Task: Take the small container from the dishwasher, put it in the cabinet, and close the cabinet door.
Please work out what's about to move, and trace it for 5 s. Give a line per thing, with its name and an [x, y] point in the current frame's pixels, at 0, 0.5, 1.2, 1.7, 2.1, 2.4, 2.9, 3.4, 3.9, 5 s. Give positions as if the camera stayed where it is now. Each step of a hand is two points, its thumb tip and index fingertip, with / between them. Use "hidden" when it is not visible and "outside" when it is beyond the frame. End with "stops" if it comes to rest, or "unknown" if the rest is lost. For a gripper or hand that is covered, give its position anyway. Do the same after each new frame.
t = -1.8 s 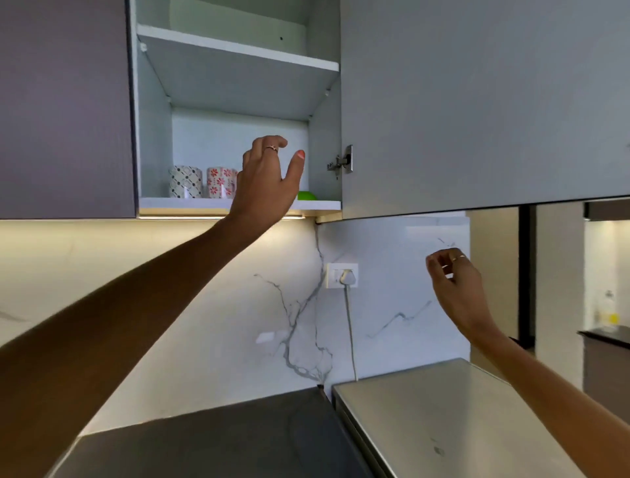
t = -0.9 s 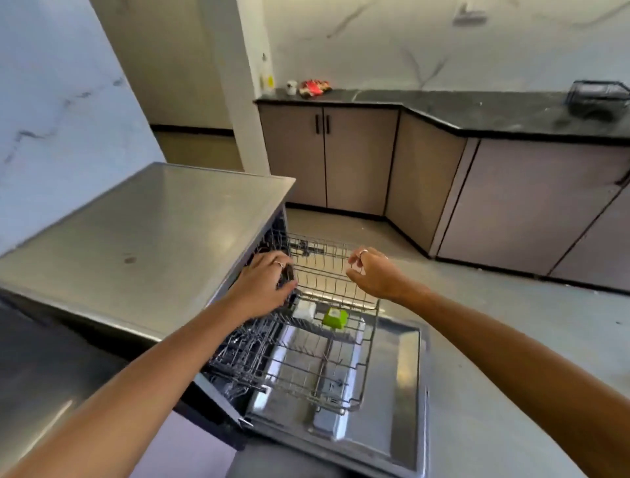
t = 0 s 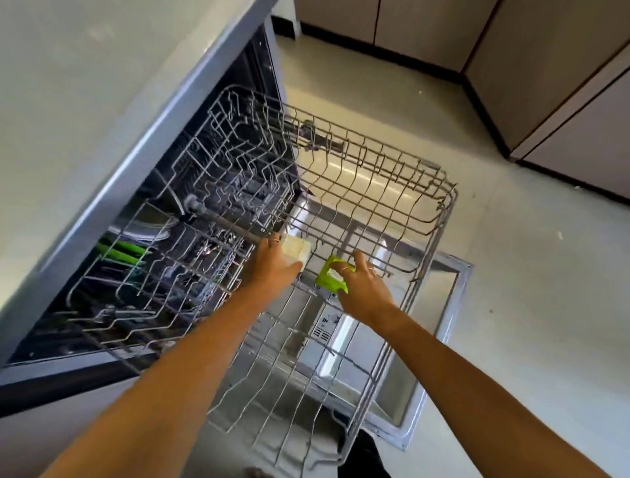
small white square container: [294, 250] [296, 250] [283, 250] outside hidden hidden hidden hidden hidden hidden
small green square container: [335, 275] [328, 272] [330, 285] outside hidden hidden hidden hidden hidden hidden
left hand: [299, 261]/[278, 233] [309, 262]/[280, 229] [295, 262]/[268, 216] outside unknown
right hand: [342, 292]/[333, 260] [333, 291]/[318, 260] [319, 304]/[320, 270] outside unknown

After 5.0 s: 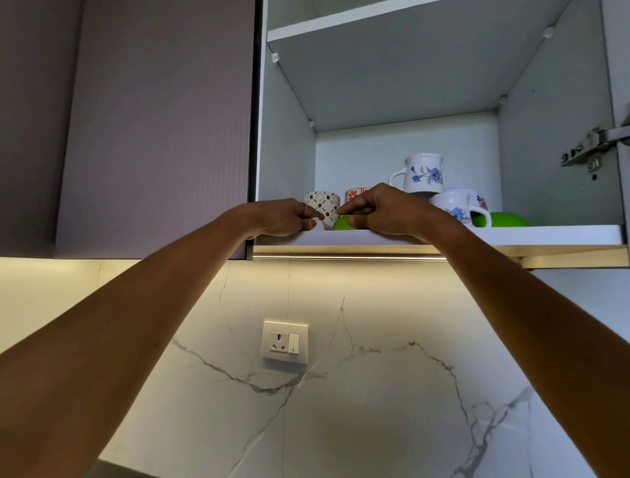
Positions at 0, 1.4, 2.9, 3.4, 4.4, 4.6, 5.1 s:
small white square container: [309, 226] [210, 197] hidden hidden hidden hidden hidden
small green square container: [345, 223] [314, 193] hidden hidden hidden hidden hidden
cabinet door with paper drawing: [620, 89] [620, 89] hidden outside [355, 81] [330, 81] [330, 81]

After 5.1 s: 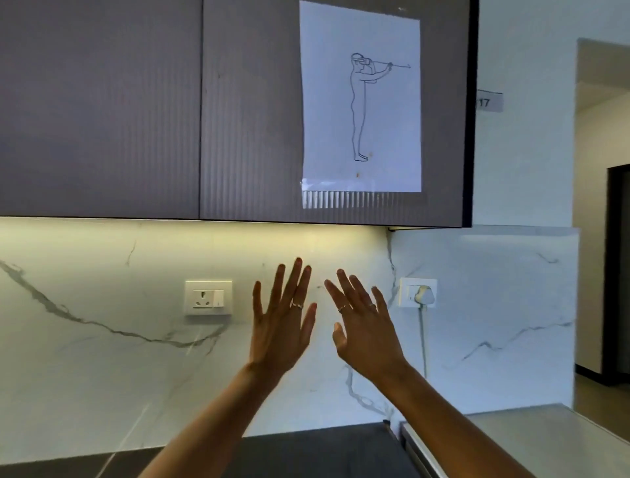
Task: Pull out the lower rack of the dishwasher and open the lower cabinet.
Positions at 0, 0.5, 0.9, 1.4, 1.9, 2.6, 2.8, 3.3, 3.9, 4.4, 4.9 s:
left hand: [315, 303]/[305, 268] [514, 476]/[485, 424] outside unknown
right hand: [335, 333]/[331, 286] outside/[595, 421] outside unknown

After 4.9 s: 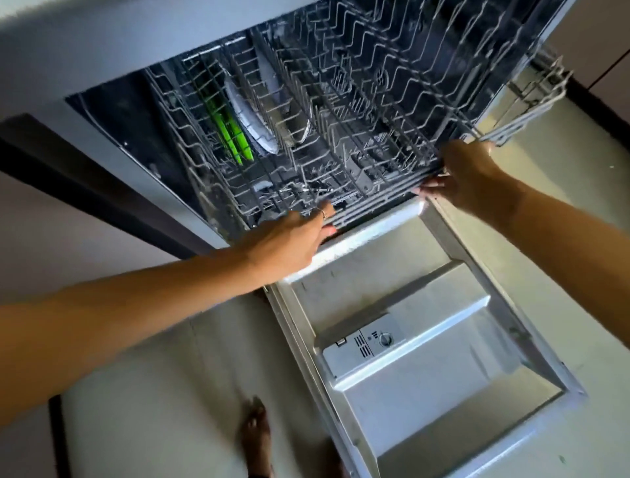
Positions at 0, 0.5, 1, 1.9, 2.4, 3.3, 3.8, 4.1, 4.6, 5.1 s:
upper dishwasher wire rack: [340, 113] [327, 85] [356, 105] stops
lower dishwasher wire rack: [310, 158] [310, 158] [310, 158] [314, 176] [336, 196] [385, 274] [392, 287] [389, 274] stops
left hand: [332, 226]/[329, 201] [297, 165]/[298, 145] [284, 216]/[330, 195] [291, 246]/[297, 218] [314, 296]/[324, 270] [382, 408]/[375, 381] [399, 436]/[388, 407] [405, 430]/[397, 406] [310, 381]/[303, 382] outside
right hand: [442, 151]/[437, 153] [401, 90]/[395, 99] [378, 153]/[405, 154] [328, 211]/[328, 198] [366, 261]/[359, 253] [430, 378]/[429, 377] [446, 404]/[442, 404] [415, 367]/[419, 354] [311, 365]/[320, 349] outside

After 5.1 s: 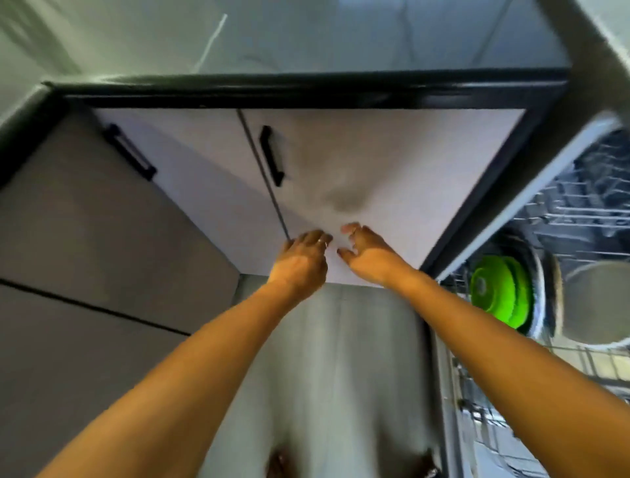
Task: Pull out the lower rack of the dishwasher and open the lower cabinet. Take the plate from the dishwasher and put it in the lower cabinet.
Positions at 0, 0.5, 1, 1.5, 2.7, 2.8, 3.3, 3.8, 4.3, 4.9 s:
cabinet door with black handle: [374, 187] [363, 194] [347, 210] [371, 253] [503, 310] [509, 313] [502, 306] [493, 281] stops
left hand: [321, 257]/[329, 232] [224, 142]/[196, 48] [202, 176]/[193, 55] [305, 190]/[374, 162] [530, 351]/outside [524, 357]/outside [524, 355]/outside outside outside [612, 355]/[572, 332]
right hand: [335, 249]/[341, 229] [250, 124]/[259, 134] [251, 182]/[241, 210] [318, 289]/[293, 299] outside/[627, 410] outside outside/[598, 382] outside/[628, 413] outside outside/[620, 391]

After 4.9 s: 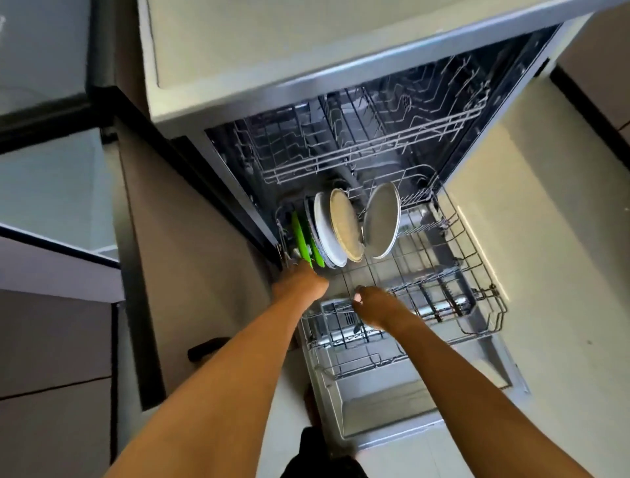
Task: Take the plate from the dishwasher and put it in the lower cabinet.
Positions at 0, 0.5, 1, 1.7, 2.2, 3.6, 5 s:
stack of speckled, white and beige plates: [332, 228] [332, 228] [332, 228] [331, 227] [343, 247] [6, 325] [151, 196]
left hand: [317, 282]/[305, 271] [316, 258]/[308, 248] [310, 230]/[306, 221] [320, 246]/[317, 246] [345, 249]/[337, 247] outside [95, 212]/[100, 210]
right hand: [354, 300]/[355, 299] [334, 271]/[329, 251] [328, 246]/[312, 217] [327, 256]/[325, 244] [351, 242]/[350, 214] [20, 285]/outside [152, 197]/[163, 197]

